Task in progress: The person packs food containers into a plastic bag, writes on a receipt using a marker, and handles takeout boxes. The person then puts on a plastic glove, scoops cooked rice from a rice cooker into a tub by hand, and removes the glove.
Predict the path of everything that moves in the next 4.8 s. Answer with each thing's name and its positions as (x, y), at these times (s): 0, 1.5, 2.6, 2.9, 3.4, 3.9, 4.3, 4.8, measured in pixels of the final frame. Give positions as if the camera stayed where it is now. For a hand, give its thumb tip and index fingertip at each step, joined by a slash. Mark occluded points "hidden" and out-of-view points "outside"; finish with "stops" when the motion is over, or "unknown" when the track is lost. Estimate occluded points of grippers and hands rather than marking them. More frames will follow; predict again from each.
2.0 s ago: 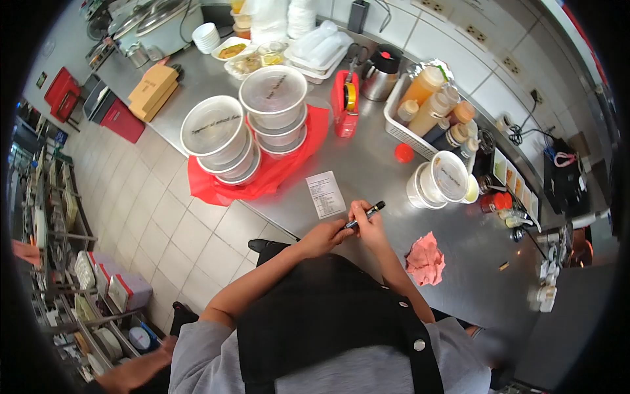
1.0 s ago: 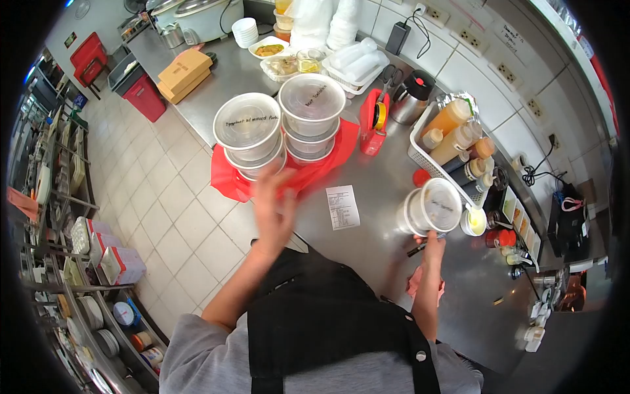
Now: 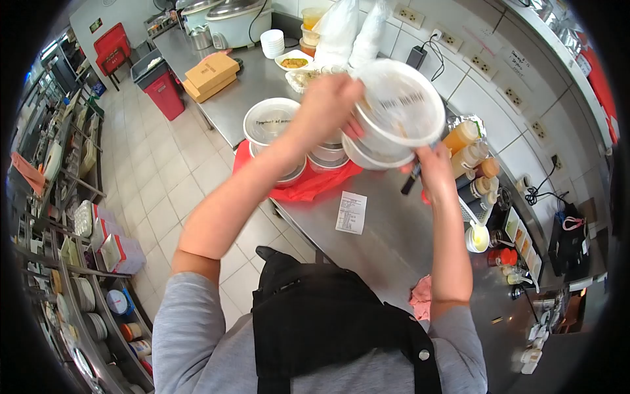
black marker: (411, 179) (390, 225) (368, 217) (371, 217) (384, 213) stops
lidded white food tub: (399, 103) (266, 103) stops
lidded white food tub: (374, 150) (339, 92) stops
left hand: (360, 84)/(360, 101) (376, 242)/(371, 239) (350, 227)/(347, 207) (349, 227)/(347, 206) (342, 222)/(346, 207) (341, 222)/(347, 207) (345, 226)/(347, 207) (345, 232)/(347, 207)
right hand: (415, 140)/(403, 141) (385, 206)/(372, 223) (356, 206)/(361, 216) (359, 205)/(362, 215) (378, 199)/(377, 211) stops

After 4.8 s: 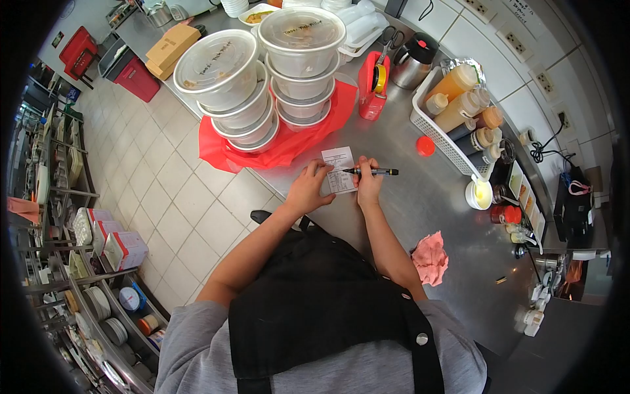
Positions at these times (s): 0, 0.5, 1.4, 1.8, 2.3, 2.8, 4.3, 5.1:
black marker: (372, 171) (374, 169) (336, 209) (360, 143) (377, 56) outside (601, 127) hidden
red plastic bag: (281, 146) (281, 146) (281, 146) (281, 146) (279, 135) (259, 95) (458, 140) (466, 136)
left hand: (332, 196)/(331, 168) (325, 171)/(324, 158) (301, 178)/(333, 173) (280, 171)/(277, 165) (183, 118)/(191, 117) (102, 29)/(133, 7) (532, 15)/(523, 31) (437, 75)/(451, 35)
right hand: (363, 156)/(364, 169) (368, 152)/(365, 165) (317, 196)/(319, 199) (339, 142)/(337, 136) (359, 55)/(363, 67) outside (588, 109)/(576, 107) unknown

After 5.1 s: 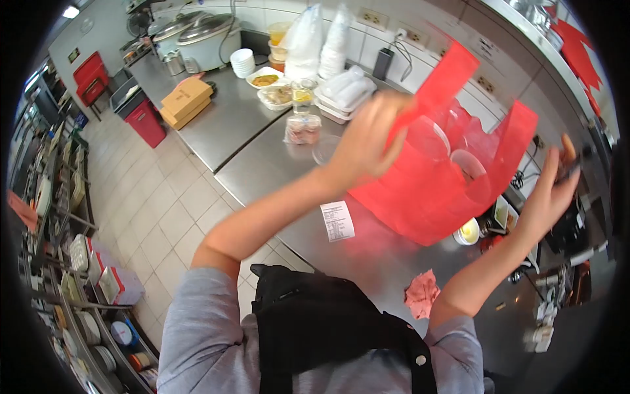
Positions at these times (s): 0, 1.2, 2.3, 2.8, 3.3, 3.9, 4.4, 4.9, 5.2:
black marker: (571, 167) (382, 247) (289, 198) stops
plastic-wrapped sauce cups: (302, 129) (302, 129) (259, 123) (245, 110) (241, 90) (241, 90) (241, 90) (261, 136) (268, 147)
red tape dispenser: (367, 152) (367, 152) (367, 152) (367, 152) (348, 125) (354, 129) (359, 143) stops
left hand: (403, 134)/(411, 103) (268, 145)/(273, 140) (270, 153)/(276, 134) (263, 155)/(263, 131) (273, 146)/(282, 133) (347, 150)/(350, 162) (326, 133)/(321, 134) (275, 149)/(273, 154) (274, 157)/(271, 157)
right hand: (554, 145)/(562, 139) (374, 245)/(379, 248) (283, 160)/(299, 146) (308, 146)/(329, 132) (361, 150)/(379, 150) (339, 173)/(332, 181) (310, 176)/(304, 182) (277, 169)/(277, 176) (282, 170)/(291, 175)

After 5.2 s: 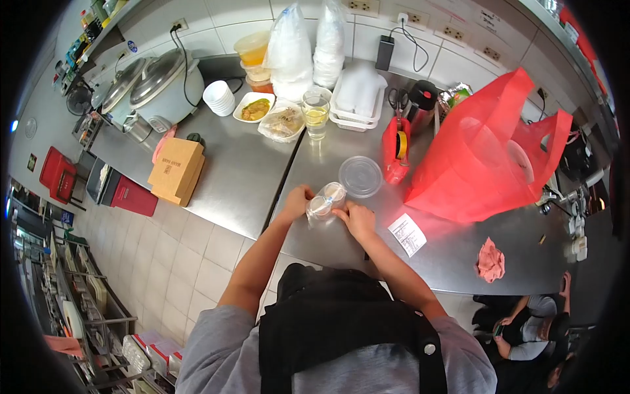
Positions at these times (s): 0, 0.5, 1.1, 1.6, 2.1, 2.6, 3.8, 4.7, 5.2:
plastic-wrapped sauce cups: (326, 201) (315, 194) (315, 172) stops
stack of brown takeout boxes: (177, 170) (177, 170) (177, 170) (177, 169) (192, 187) (247, 215) (264, 220) (258, 233) (225, 187)
left hand: (315, 196)/(310, 196) (276, 205)/(289, 210) (190, 210)/(189, 212) (175, 184)/(176, 196) (198, 209)/(185, 217) (263, 254)/(236, 256) (230, 263)/(227, 254) (220, 269)/(226, 260) (205, 225)/(213, 218)
right hand: (338, 211)/(347, 211) (324, 204)/(318, 181) (354, 201)/(357, 192) (378, 209)/(379, 205) (329, 197)/(327, 193) (269, 227)/(280, 216) (284, 202)/(278, 174) (255, 225)/(260, 196) (261, 229)/(267, 201)

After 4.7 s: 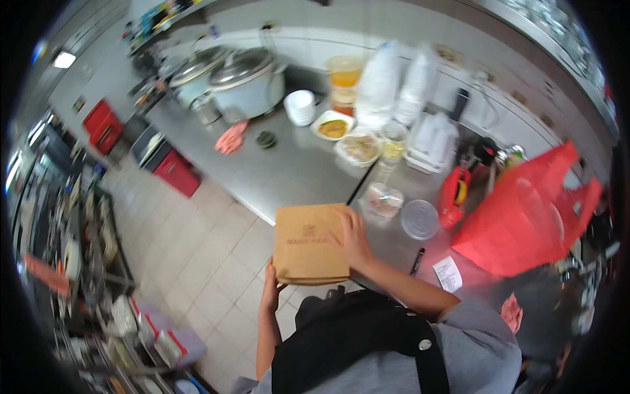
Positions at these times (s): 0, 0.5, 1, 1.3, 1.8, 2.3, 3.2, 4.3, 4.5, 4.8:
black marker: (417, 261) (417, 261) (417, 261) (417, 261) (417, 261) (417, 261) (417, 261) (417, 261) (408, 265) (394, 256)
stack of brown takeout boxes: (312, 243) (292, 192) (301, 196) stops
crumpled pink cloth: (512, 312) (512, 312) (512, 312) (512, 312) (512, 312) (512, 312) (512, 312) (512, 312) (511, 311) (479, 311)
left hand: (271, 267)/(274, 260) (269, 221)/(274, 217) (335, 242)/(337, 223) (391, 289)/(401, 290) (416, 354)/(424, 354) (413, 360)/(417, 366) (338, 241)/(344, 235) (410, 285)/(423, 282) (415, 280)/(426, 270) (399, 284)/(409, 270)
right hand: (326, 233)/(338, 208) (337, 238)/(349, 214) outside unknown

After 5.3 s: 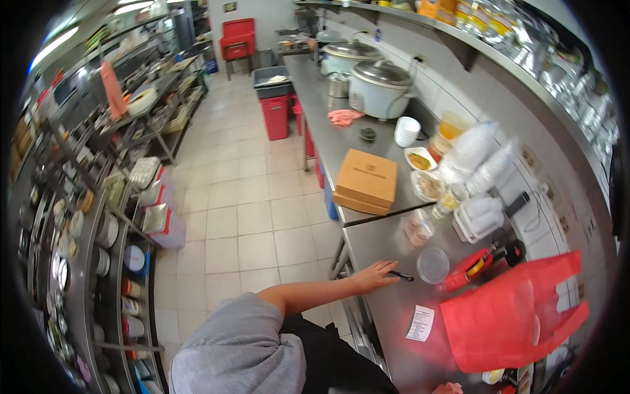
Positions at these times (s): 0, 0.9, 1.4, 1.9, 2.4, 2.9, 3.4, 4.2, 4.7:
left hand: (380, 282)/(397, 278) (178, 335)/(178, 335) (189, 276)/(190, 275) (193, 231)/(195, 236) (175, 202)/(175, 208) (206, 115)/(207, 116) (204, 132)/(203, 136) (255, 104)/(256, 106) (256, 105)/(256, 107)
right hand: (458, 379)/(462, 389) (261, 293)/(265, 289) (279, 260)/(283, 261) (264, 197)/(266, 200) (247, 172)/(249, 175) (249, 158)/(250, 162) (260, 104)/(261, 106) (324, 35)/(330, 36) (360, 29)/(365, 32)

